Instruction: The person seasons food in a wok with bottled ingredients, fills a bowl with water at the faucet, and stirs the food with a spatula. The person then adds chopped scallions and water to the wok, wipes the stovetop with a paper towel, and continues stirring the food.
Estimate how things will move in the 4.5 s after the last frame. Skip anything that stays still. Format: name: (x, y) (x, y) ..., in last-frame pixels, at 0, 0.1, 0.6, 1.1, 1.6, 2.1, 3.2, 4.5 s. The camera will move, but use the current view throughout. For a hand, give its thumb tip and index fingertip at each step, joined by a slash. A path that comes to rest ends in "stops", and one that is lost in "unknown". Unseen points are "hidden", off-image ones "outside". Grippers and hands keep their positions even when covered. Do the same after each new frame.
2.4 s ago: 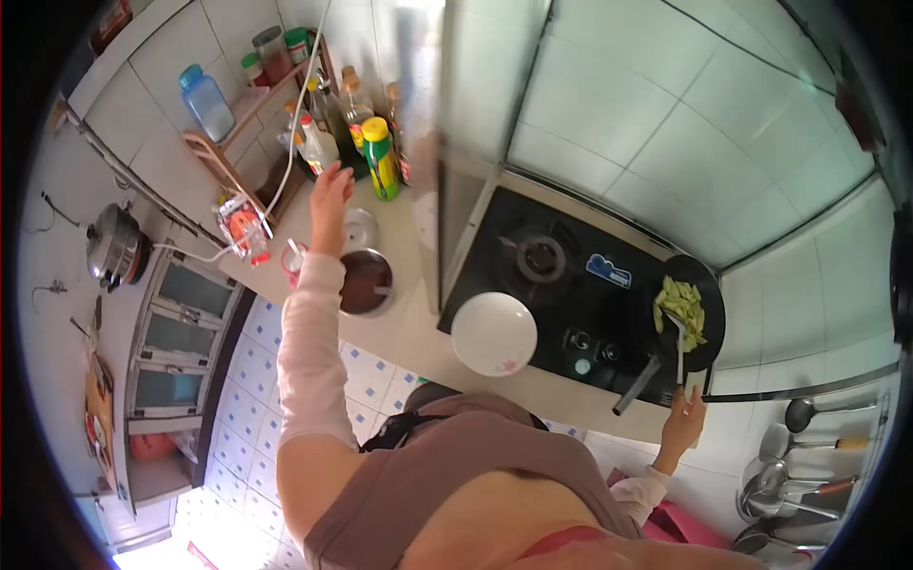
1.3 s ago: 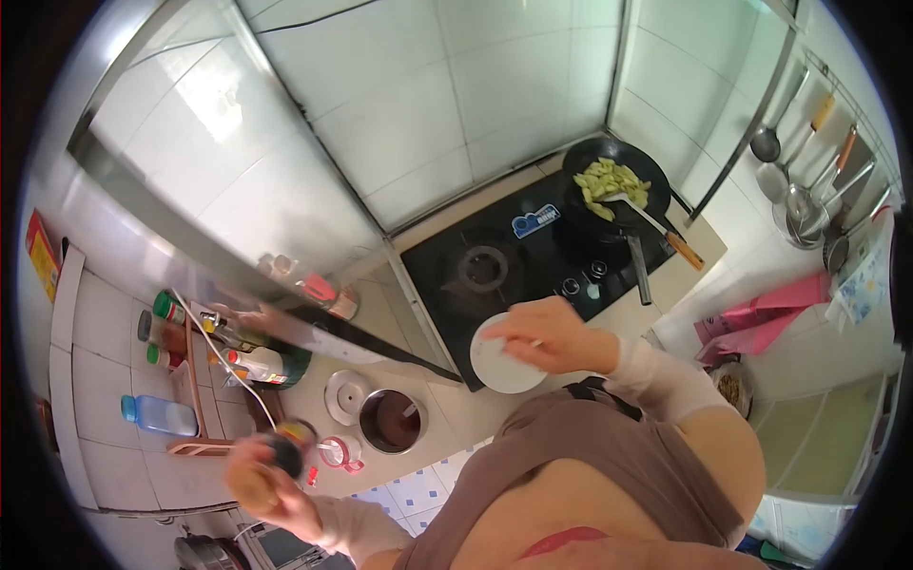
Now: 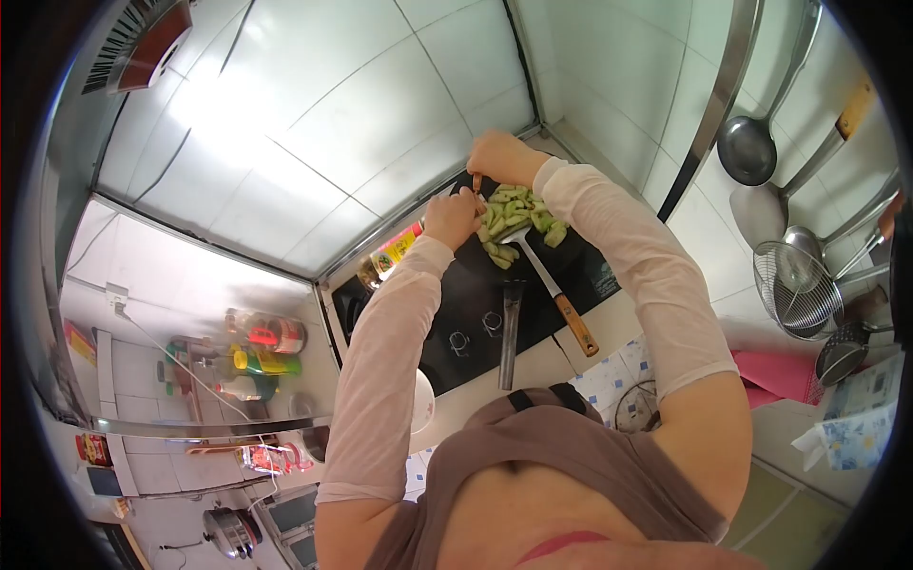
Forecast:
dark sauce bottle with orange flip cap: (402, 248) (395, 243) (397, 229) (441, 187) (355, 353) (261, 481) (238, 352) (236, 357)
metal spatula with wooden handle: (549, 285) (549, 285) (549, 285) (548, 284) (561, 252) (533, 268) (542, 250) (516, 225)
left hand: (477, 218)/(465, 204) (473, 216)/(461, 201) (475, 203)/(462, 188) (459, 189)/(438, 181) (348, 318)/(329, 306) (233, 475)/(220, 468) (217, 360)/(206, 362) (239, 365)/(227, 368)
right hand: (482, 173)/(484, 173) (485, 168)/(485, 168) (575, 182)/(565, 170) (567, 318)/(571, 282) (575, 304)/(565, 274) (557, 336)/(540, 306) (548, 310)/(543, 290) (514, 280)/(512, 256)

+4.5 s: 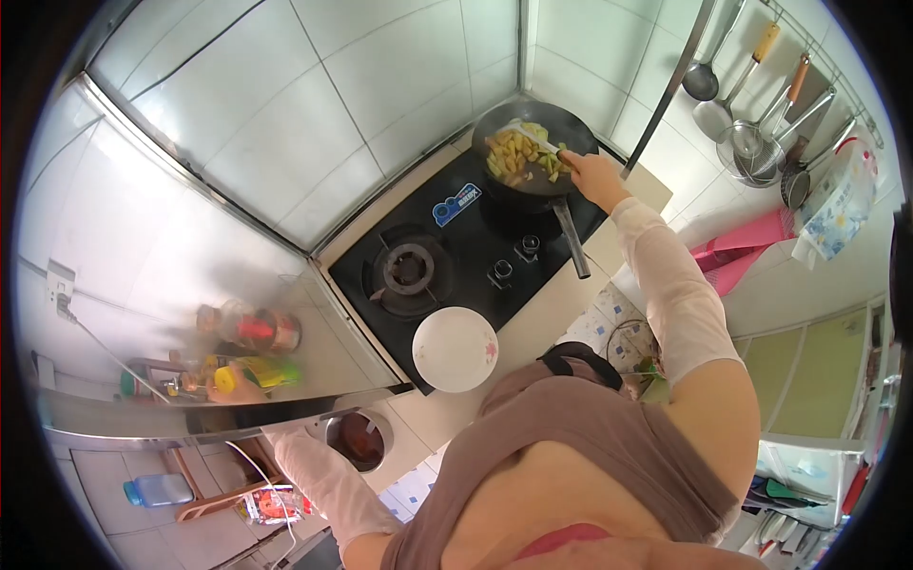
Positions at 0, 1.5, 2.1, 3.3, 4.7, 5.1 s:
green and yellow seasoning bottle: (260, 375) (505, 353) (529, 329) (543, 318) stops
metal spatula with wooden handle: (548, 147) (632, 147) (584, 136) (552, 117) (599, 132) (584, 121)
left hand: (233, 364)/(215, 374) (533, 338)/(474, 322) (558, 310)/(534, 292) (567, 309)/(549, 284) stops
right hand: (577, 172)/(568, 157) (664, 154)/(647, 147) (621, 144)/(607, 137) (586, 116)/(570, 111) (647, 137)/(628, 128) (617, 116)/(612, 115)

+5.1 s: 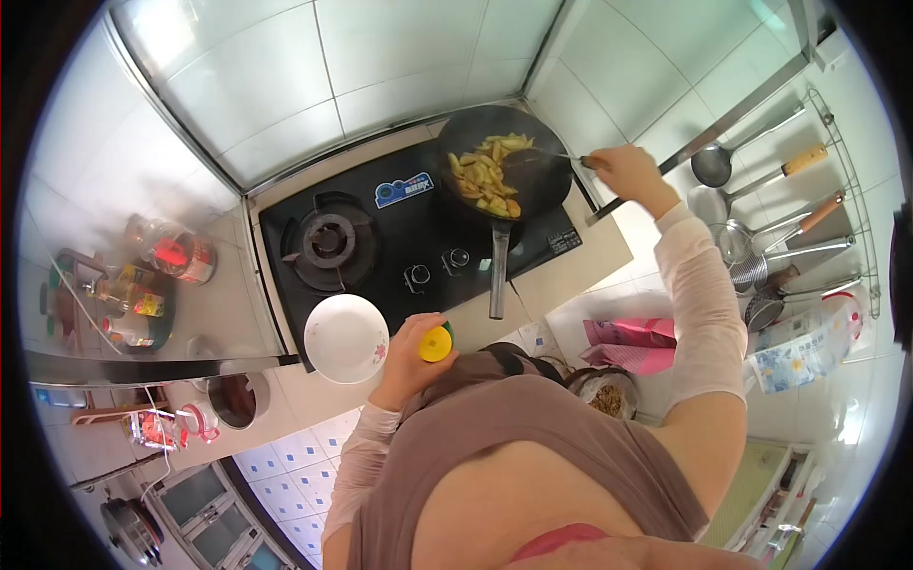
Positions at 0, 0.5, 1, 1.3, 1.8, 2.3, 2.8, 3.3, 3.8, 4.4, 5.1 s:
green and yellow seasoning bottle: (437, 342) (436, 343) (436, 342) (437, 341) (436, 342) (433, 334) (487, 271) (572, 220) (611, 211) (642, 100) (579, 65)
metal spatula with wooden handle: (561, 157) (536, 133) (556, 176) (572, 200) (537, 180) (552, 219) (547, 213) (549, 221) stops
left hand: (454, 353)/(443, 321) (453, 352)/(441, 320) (455, 352)/(444, 319) (453, 353)/(443, 321) (454, 352)/(443, 320) (451, 345)/(439, 313) (469, 276)/(430, 181) (556, 224)/(544, 182) (549, 205)/(547, 187) (596, 126)/(590, 72) (567, 103)/(561, 64)
right hand: (601, 166)/(597, 162) (576, 134)/(571, 138) (623, 179)/(598, 168) (620, 215)/(602, 204) (578, 217)/(565, 195) (582, 268)/(575, 240) (574, 255)/(562, 237) (611, 238)/(581, 205) (634, 232)/(625, 196) (645, 130)/(651, 100) (583, 94)/(594, 61)

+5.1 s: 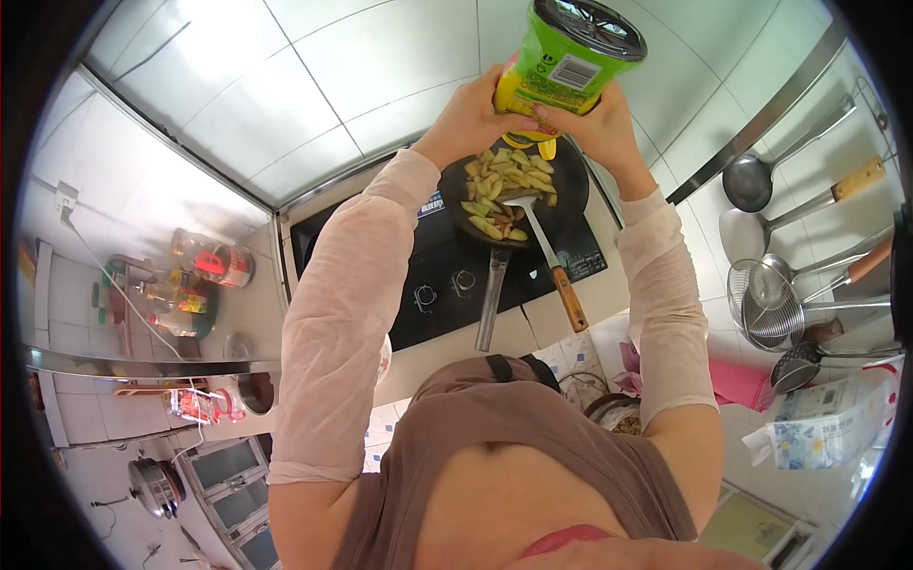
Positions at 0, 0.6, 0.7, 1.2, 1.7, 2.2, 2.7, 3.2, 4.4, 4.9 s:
green and yellow seasoning bottle: (561, 71) (601, 116) (610, 154) (456, 317) (277, 461) (170, 343) (208, 302) stops
metal spatula with wooden handle: (548, 254) (548, 254) (548, 254) (548, 254) (548, 254) (528, 248) (517, 265) (503, 207) (592, 161) (513, 162)
left hand: (531, 124)/(523, 76) (499, 150)/(484, 140) (488, 202)/(514, 224) (313, 343)/(326, 292) (209, 488)/(203, 462) (152, 335)/(131, 340) (191, 287)/(171, 287) (219, 391)/(213, 385) (481, 313)/(503, 309) (484, 309)/(500, 311)
right hand: (539, 112)/(558, 66) (558, 145)/(576, 108) (559, 185)/(574, 144) (411, 375)/(421, 300) (324, 432)/(291, 421) (537, 291)/(564, 255) (557, 321)/(555, 290) (530, 249)/(533, 224) (629, 155)/(642, 165) (568, 169)/(554, 153)

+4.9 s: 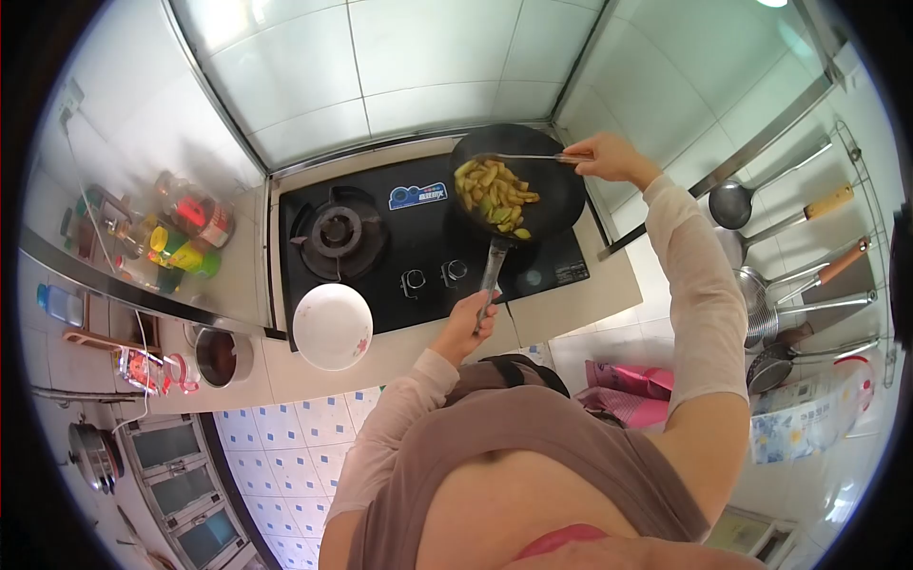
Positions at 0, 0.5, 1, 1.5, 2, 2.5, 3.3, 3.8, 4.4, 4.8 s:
metal spatula with wooden handle: (531, 157) (591, 217) (555, 218) (603, 160) (569, 180) (545, 157) (570, 195) (528, 217) (302, 513) hidden
white bowl with pink flower print: (332, 326) (332, 326) (332, 326) (332, 326) (332, 326) (332, 326) (332, 326) (331, 327) (242, 473) outside
left hand: (483, 291)/(497, 295) (483, 291)/(494, 295) (483, 292)/(494, 295) (485, 293)/(496, 294) (487, 292)/(496, 295) (488, 293)/(498, 295) (483, 295)/(497, 296) (350, 359)/(350, 351) (258, 508)/(250, 488) outside
right hand: (582, 168)/(570, 154) (655, 233)/(636, 225) (605, 222)/(599, 221) (638, 156)/(647, 167) (616, 197)/(611, 195) (582, 171)/(577, 158) (606, 240)/(602, 214) (559, 268)/(555, 239) (226, 459)/(215, 454) (188, 536)/(191, 536)

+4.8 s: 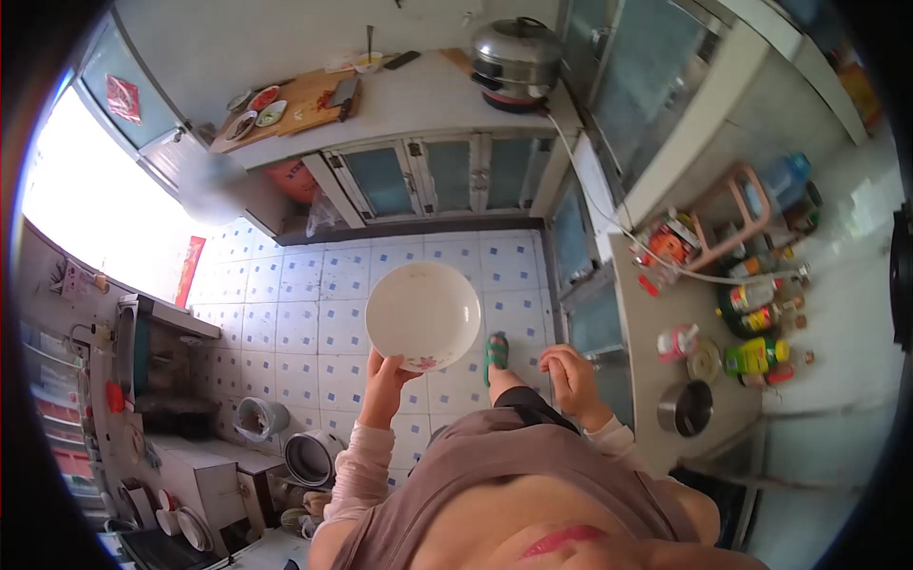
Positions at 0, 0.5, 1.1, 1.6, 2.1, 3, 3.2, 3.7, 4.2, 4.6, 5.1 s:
white bowl with pink flower print: (422, 316) (345, 76) outside outside outside stops
left hand: (400, 353)/(404, 333) (329, 124)/(332, 119) (318, 18)/(327, 17) outside outside (337, 3)/(345, 3) stops
right hand: (553, 362)/(546, 360) (419, 98)/(413, 98) (409, 9)/(405, 14) outside outside stops

